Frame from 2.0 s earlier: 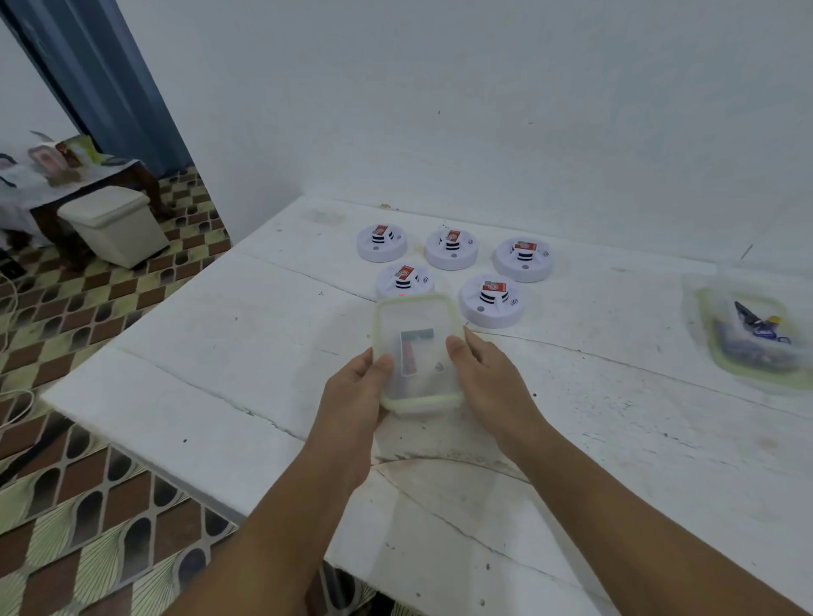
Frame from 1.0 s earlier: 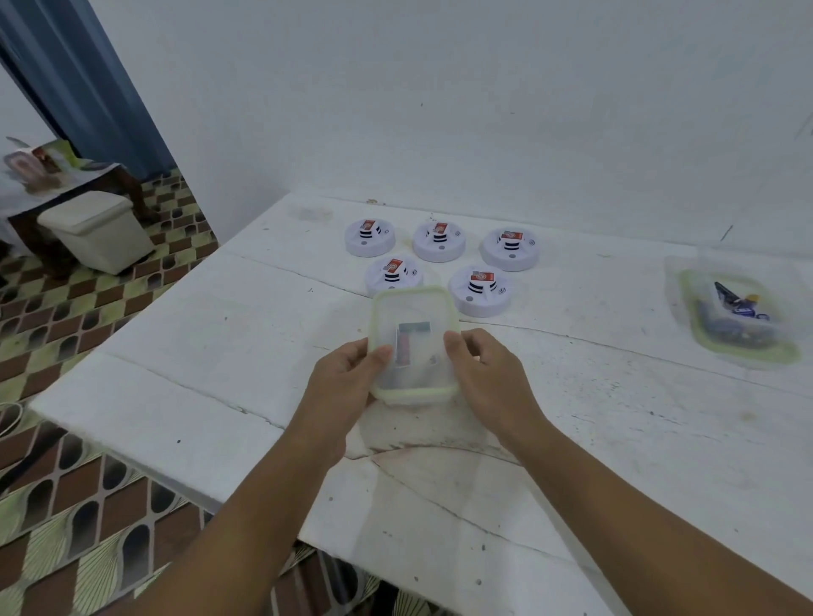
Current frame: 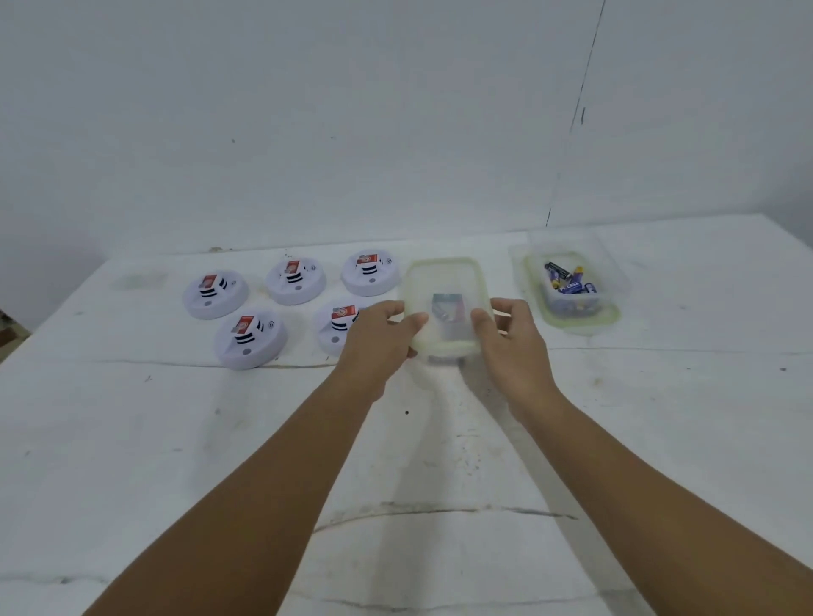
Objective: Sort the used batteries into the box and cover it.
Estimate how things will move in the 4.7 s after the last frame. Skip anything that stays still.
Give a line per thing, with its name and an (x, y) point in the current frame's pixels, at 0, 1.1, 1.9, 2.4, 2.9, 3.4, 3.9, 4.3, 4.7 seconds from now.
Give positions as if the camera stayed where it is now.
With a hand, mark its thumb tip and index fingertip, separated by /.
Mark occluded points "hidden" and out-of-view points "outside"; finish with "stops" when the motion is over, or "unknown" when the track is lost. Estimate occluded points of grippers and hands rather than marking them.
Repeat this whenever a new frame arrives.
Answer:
closed plastic box with green-rimmed lid: (446, 309) (455, 279) stops
clear plastic box of AA batteries: (574, 278) (575, 269) (563, 350) (448, 384) (397, 396) (331, 401) (206, 452) (212, 456) (212, 456)
clear lid with green rim: (570, 296) (570, 296) (559, 369) (454, 405) (386, 431) (386, 431) (386, 431) (386, 431) (394, 414)
left hand: (420, 310)/(413, 304) (515, 321)/(498, 342) (475, 361)/(479, 372) (376, 391)/(367, 397) (355, 403)/(337, 409) (271, 391)/(265, 399) (155, 448)/(140, 465) (225, 393)/(211, 355) (359, 440)/(383, 405)
right hand: (479, 305)/(487, 301) (565, 321)/(568, 289) (483, 349)/(495, 341) (387, 361)/(384, 352) (454, 373)/(470, 369) (414, 363)/(421, 366) (295, 408)/(311, 420) (322, 374)/(336, 395) (441, 373)/(449, 365)

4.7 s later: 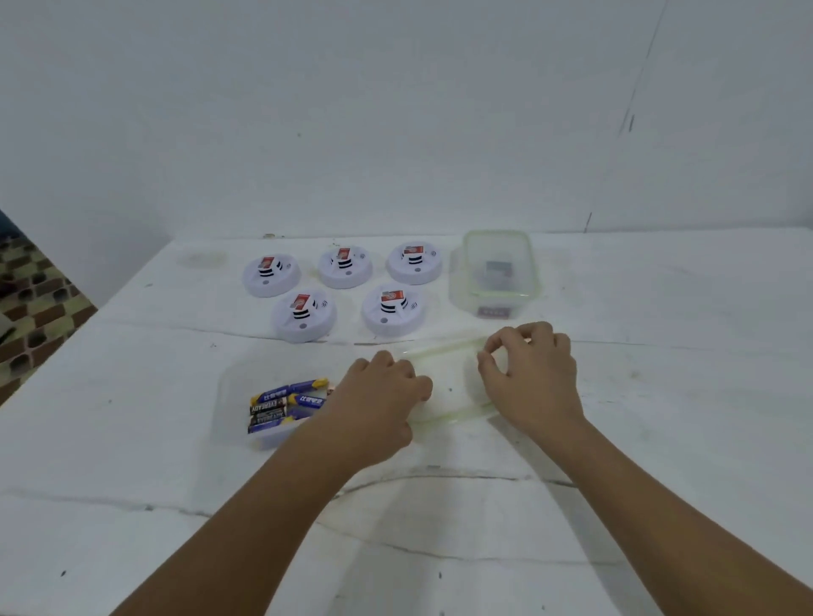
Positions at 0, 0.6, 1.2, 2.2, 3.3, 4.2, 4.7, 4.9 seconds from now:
clear lid with green rim: (450, 381) (490, 392) (484, 367) (276, 386) (267, 386) (269, 390) stops
left hand: (408, 409)/(430, 381) (441, 440)/(453, 434) (437, 405)/(432, 406) (217, 371)/(220, 377) (215, 367)/(210, 384) (218, 394)/(207, 381) (222, 389)/(224, 377) (211, 400)/(180, 393)
right hand: (486, 354)/(492, 349) (543, 368)/(523, 354) (535, 330)/(520, 332) (359, 338)/(350, 341) (357, 339)/(351, 360) (356, 340)/(364, 386) (343, 353)/(360, 388) (337, 349)/(359, 318)

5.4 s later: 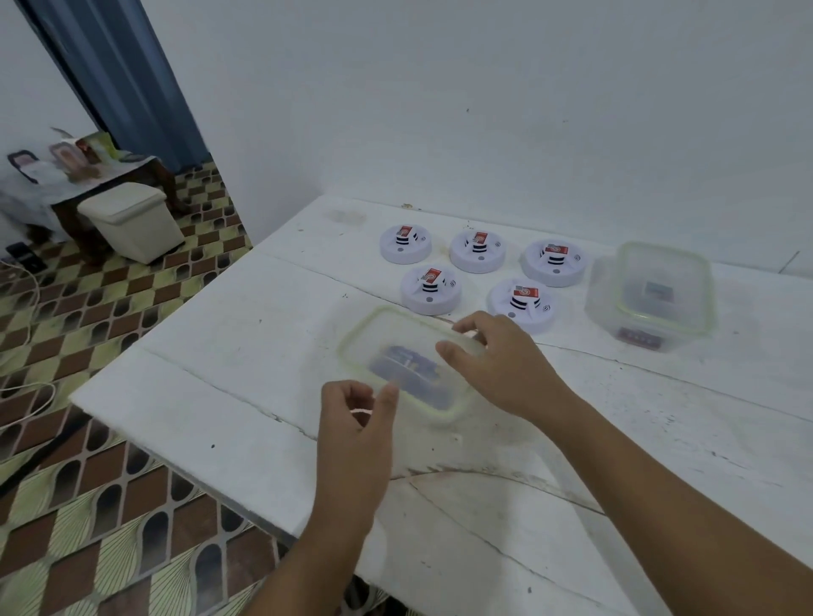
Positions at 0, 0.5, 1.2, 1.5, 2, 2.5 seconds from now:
clear plastic box of AA batteries: (409, 371) (413, 365) (416, 365) (414, 365) (483, 389) (679, 439)
clear lid with green rim: (409, 359) (413, 356) (416, 358) (415, 358) (485, 383) (689, 434)
left hand: (389, 381)/(376, 392) (388, 354)/(382, 338) (388, 357)/(401, 343) (389, 357)/(400, 345) (469, 373)/(461, 363) (673, 420)/(652, 406)
right hand: (440, 341)/(451, 331) (433, 357)/(433, 360) (440, 356)/(433, 361) (437, 356)/(430, 358) (521, 364)/(529, 362) (748, 426)/(749, 427)

